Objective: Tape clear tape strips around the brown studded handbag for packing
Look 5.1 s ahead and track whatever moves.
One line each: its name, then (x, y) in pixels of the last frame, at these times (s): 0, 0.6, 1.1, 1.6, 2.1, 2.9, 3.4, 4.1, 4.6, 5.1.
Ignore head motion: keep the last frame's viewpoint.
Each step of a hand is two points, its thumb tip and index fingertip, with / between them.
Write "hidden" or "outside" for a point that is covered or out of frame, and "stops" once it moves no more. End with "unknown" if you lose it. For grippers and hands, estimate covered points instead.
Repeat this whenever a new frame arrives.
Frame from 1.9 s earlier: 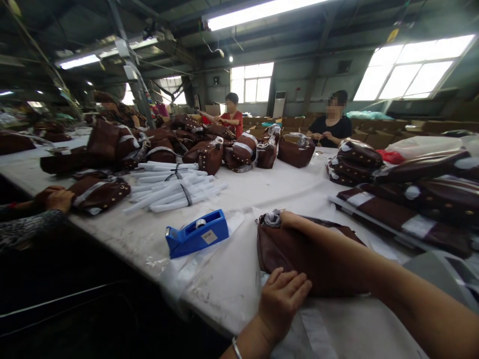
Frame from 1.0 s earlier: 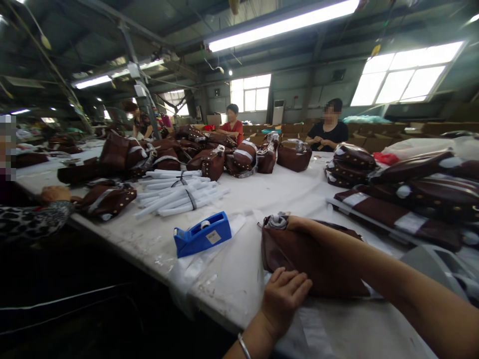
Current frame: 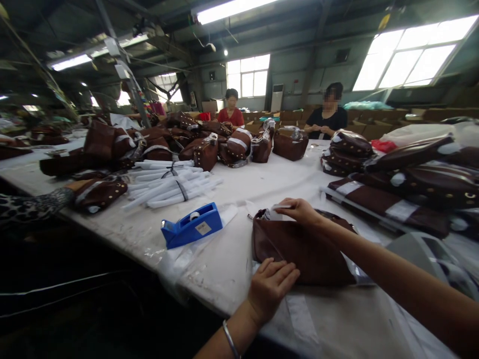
brown leather handbag: (303, 251) (314, 250) (317, 255) (315, 256) (316, 255) (315, 252) stops
translucent white wrapping strip: (280, 213) (286, 238) (283, 252) (282, 251) (281, 248) (281, 249) (282, 252) (284, 254) (283, 253) (281, 247)
left hand: (291, 278)/(299, 273) (287, 285)/(296, 279) (283, 282)/(296, 273) (283, 284)/(295, 272) (283, 285)/(294, 272) (280, 286)/(292, 276) (276, 291)/(287, 284) (287, 296)/(288, 286) (287, 284)/(284, 261) (281, 270)/(280, 254)
right hand: (277, 213)/(275, 212) (300, 250)/(286, 245) (321, 332)/(309, 314) (307, 324)/(300, 319) (324, 336)/(299, 313) (310, 306)/(301, 305) (310, 294)/(298, 284) (302, 268)/(298, 268) (300, 265)/(298, 265) (294, 261)/(295, 264)

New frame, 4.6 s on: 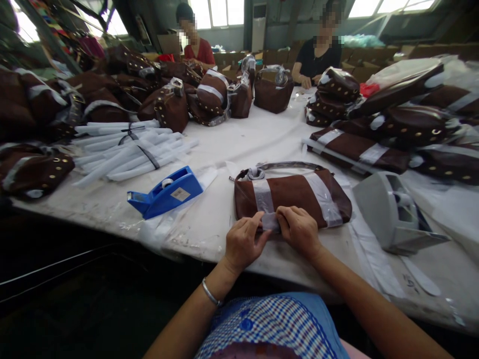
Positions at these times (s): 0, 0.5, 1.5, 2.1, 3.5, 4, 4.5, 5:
brown leather handbag: (292, 199) (292, 199) (286, 202) (285, 200) (286, 198) (282, 205) (277, 198) (286, 197)
piece of clear tape: hidden hidden hidden (452, 240) (273, 216) (265, 218) (265, 212) (269, 210)
left hand: (267, 231)/(264, 213) (262, 220)/(261, 207) (267, 225)/(268, 217) (268, 226)/(269, 217) (265, 225)/(266, 216) (262, 228)/(257, 204) (261, 233)/(271, 224) (268, 237)/(275, 233)
right hand: (279, 214)/(277, 214) (274, 211)/(275, 214) (439, 214)/(431, 220) outside/(469, 248) (276, 227)/(285, 225) (267, 212)/(272, 209) (260, 193)/(264, 185) (268, 197)/(264, 178)

